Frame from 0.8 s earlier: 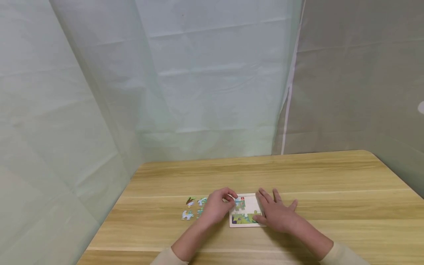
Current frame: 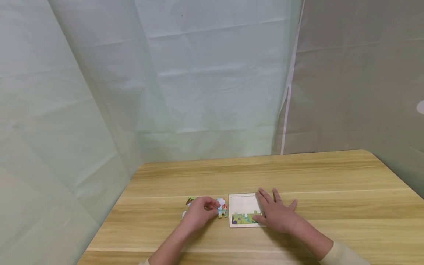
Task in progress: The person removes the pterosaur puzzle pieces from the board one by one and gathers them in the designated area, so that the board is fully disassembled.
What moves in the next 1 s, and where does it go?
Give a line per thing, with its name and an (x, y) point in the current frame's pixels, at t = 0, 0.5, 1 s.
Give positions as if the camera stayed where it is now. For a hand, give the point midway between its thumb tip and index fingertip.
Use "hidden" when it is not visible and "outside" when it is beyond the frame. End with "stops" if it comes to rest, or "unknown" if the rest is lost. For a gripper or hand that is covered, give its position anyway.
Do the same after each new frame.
left hand: (212, 211) (210, 214) (225, 216)

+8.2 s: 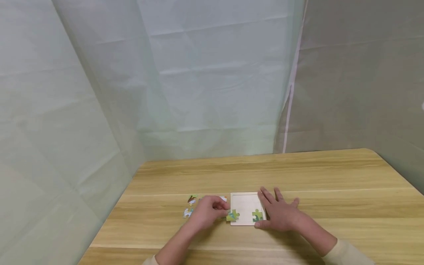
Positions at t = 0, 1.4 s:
green puzzle piece with teal patch: (233, 216) (205, 229)
left hand: (221, 213) (193, 225)

